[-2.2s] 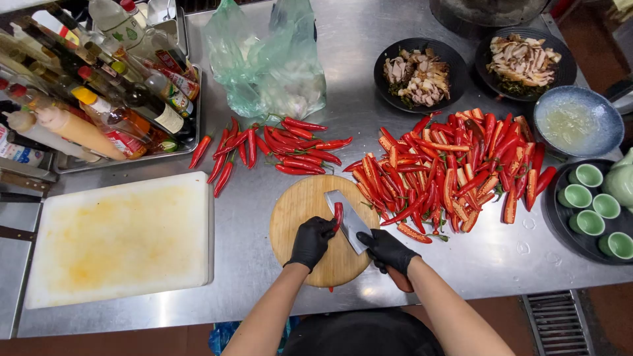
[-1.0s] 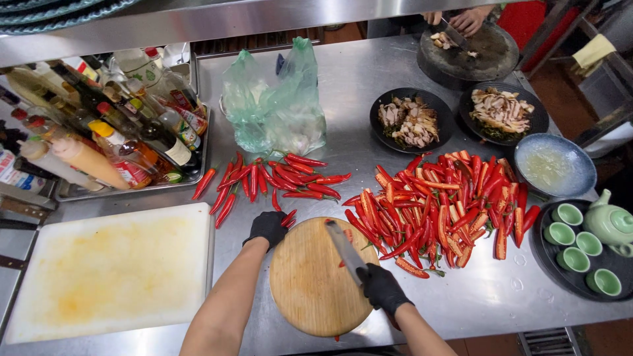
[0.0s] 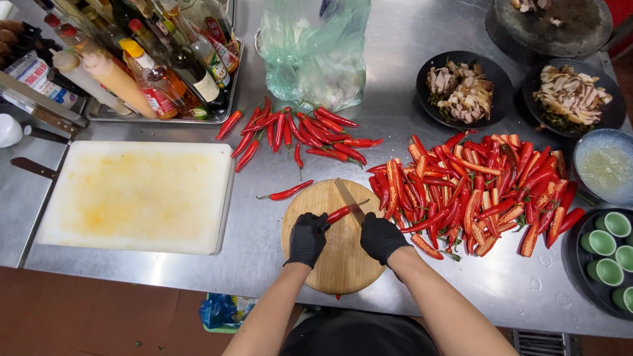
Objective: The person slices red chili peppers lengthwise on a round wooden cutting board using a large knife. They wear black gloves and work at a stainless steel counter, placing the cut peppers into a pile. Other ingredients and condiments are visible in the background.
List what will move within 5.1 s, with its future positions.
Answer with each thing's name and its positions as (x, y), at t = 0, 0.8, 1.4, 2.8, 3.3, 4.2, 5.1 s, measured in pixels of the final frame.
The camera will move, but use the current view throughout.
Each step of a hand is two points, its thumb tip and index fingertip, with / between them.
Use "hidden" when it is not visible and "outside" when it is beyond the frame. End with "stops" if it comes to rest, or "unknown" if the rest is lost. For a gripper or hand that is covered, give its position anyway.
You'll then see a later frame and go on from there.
large kitchen knife: (353, 206) (357, 212) (345, 224) (401, 221) (357, 212) stops
red chili pepper: (290, 192) (290, 192) (290, 192) (292, 184) (332, 223) (337, 217) (347, 213)
left hand: (328, 223)/(326, 214) (329, 221)/(322, 219) (326, 232)/(320, 231) (295, 189)/(289, 181) (326, 233)/(324, 225) (318, 225)/(326, 224) (339, 227)/(343, 222)
right hand: (360, 234)/(369, 226) (353, 223)/(358, 234) (348, 234)/(351, 246) (400, 238)/(403, 245) (368, 239)/(373, 237) (359, 226)/(364, 235) (360, 224)/(365, 233)

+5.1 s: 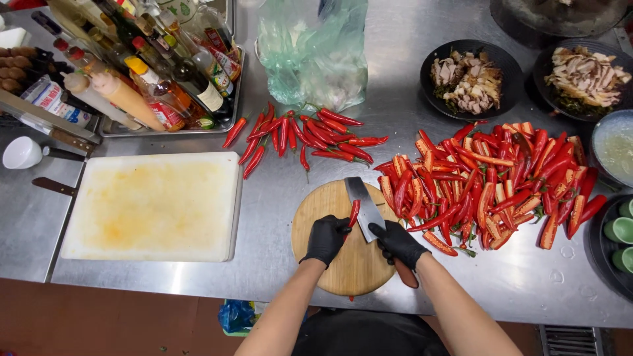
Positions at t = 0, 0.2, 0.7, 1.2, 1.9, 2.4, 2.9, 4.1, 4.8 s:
large kitchen knife: (366, 213) (371, 210) (368, 271) (345, 226) (436, 204) (420, 220) (386, 208) (373, 207) (350, 237)
round wooden cutting board: (347, 237) (347, 237) (347, 237) (346, 238) (346, 219) stops
red chili pepper: hidden hidden hidden hidden hidden (389, 134) (356, 213) (353, 214) (349, 211)
left hand: (348, 227)/(351, 223) (351, 229)/(346, 226) (348, 220)/(343, 223) (344, 299)/(338, 265) (357, 172)/(373, 153) (375, 148)/(383, 146) (336, 224)/(348, 213) (341, 225)/(343, 221) (338, 222)/(336, 216)
right hand: (368, 224)/(374, 233) (372, 222)/(377, 231) (377, 291)/(378, 294) (355, 249)/(357, 257) (439, 244)/(436, 235) (424, 255)/(426, 252) (396, 239)/(398, 243) (369, 220)/(374, 233) (350, 249)/(355, 259)

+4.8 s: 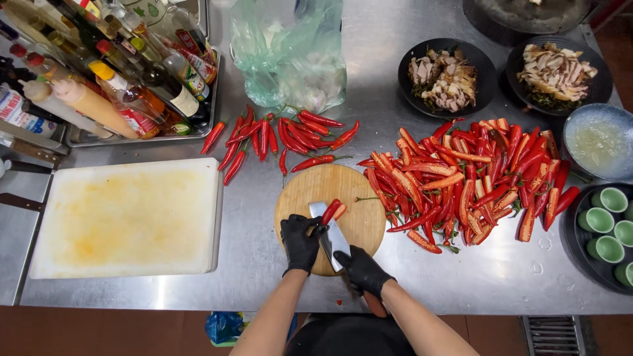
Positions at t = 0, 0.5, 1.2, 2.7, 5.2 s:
large kitchen knife: (333, 239) (314, 238) (434, 216) (350, 212) hidden
red chili pepper: (331, 213) (318, 208) hidden hidden hidden
left hand: (321, 224)/(319, 218) (273, 182)/(276, 170) (287, 161)/(294, 156) (319, 229)/(327, 224) (286, 212)/(287, 207)
right hand: (334, 251)/(340, 260) (326, 256)/(330, 263) (430, 241)/(423, 256) (365, 246)/(372, 231) (353, 198)/(343, 193)

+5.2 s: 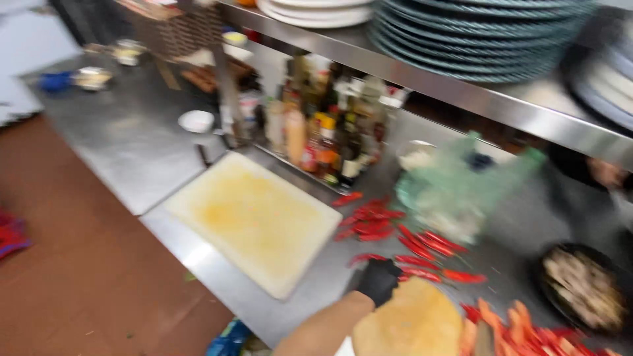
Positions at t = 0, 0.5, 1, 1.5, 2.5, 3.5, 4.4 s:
large kitchen knife: hidden (465, 312) (461, 316) (470, 317) (443, 331) (460, 327) (472, 325)
red chili pepper: hidden (452, 313) (455, 311) (443, 307) (444, 305) (474, 304) hidden
long curved red chili pepper: (366, 258) (366, 258) (366, 258) (366, 258) (366, 258) (396, 252) (444, 310)
left hand: (391, 283)/(396, 279) (435, 310)/(439, 311) (447, 310)/(437, 310) (420, 307)/(418, 303) (423, 317)/(422, 313) (391, 258)/(392, 248) (438, 310)/(440, 309)
right hand: (488, 323)/(482, 310) (469, 350)/(471, 350) (456, 353)/(471, 349) (462, 327)/(461, 349) (437, 344)/outside outside outside

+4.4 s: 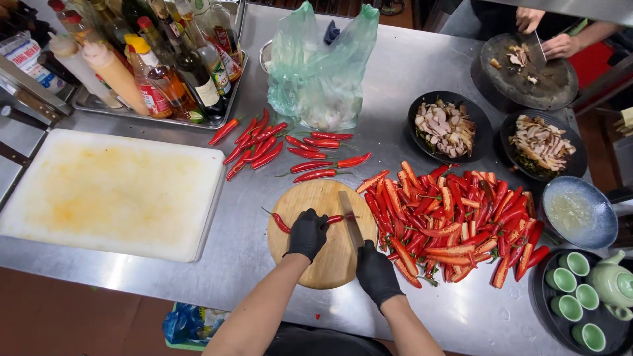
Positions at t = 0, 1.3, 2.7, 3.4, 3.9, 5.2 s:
large kitchen knife: (351, 222) (352, 221) (338, 275) (358, 247) (356, 232) (348, 227)
long curved red chili pepper: (332, 220) (333, 220) (332, 223) (349, 208) hidden hidden
small red chili pepper: (281, 223) (281, 223) (281, 223) (299, 221) (314, 240) (324, 229)
left hand: (325, 224)/(327, 222) (330, 226)/(327, 221) (307, 238)/(321, 226) (300, 230)/(301, 222) (312, 228)/(305, 228) (315, 236)/(316, 230)
right hand: (360, 253)/(364, 253) (349, 233)/(351, 246) (344, 292)/(346, 300) (368, 267)/(366, 278) (363, 257)/(364, 269) (350, 242)/(351, 253)

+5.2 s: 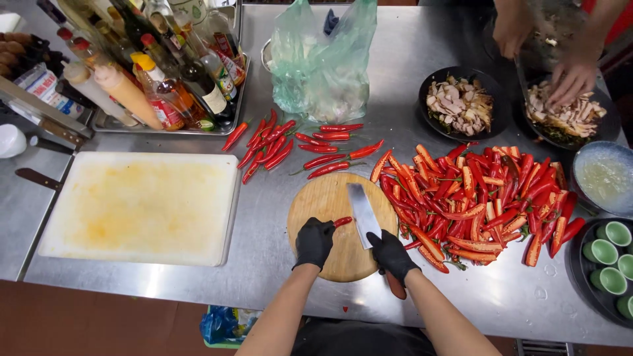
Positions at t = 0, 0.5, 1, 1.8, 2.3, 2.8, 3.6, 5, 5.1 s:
large kitchen knife: (364, 218) (365, 212) (350, 236) (327, 235) (419, 224) (386, 220) (345, 208) (353, 251) (357, 273)
orange-red chili pepper: (366, 150) (366, 150) (366, 150) (366, 150) (377, 151) (329, 208) (338, 221) (343, 223) (346, 215)
left hand: (332, 230)/(333, 224) (335, 228)/(333, 225) (335, 227)/(332, 227) (320, 160)/(320, 151) (365, 159)/(373, 141) (337, 214)/(331, 204) (335, 229)/(332, 221) (330, 236)/(334, 233) (342, 228)/(341, 228)
right hand: (368, 233)/(370, 243) (361, 225)/(365, 239) (349, 248)/(356, 260) (347, 264)/(346, 265) (421, 249)/(418, 261) (391, 242)/(391, 256) (363, 247)/(366, 226) (359, 265)/(356, 272) (364, 287)/(367, 297)

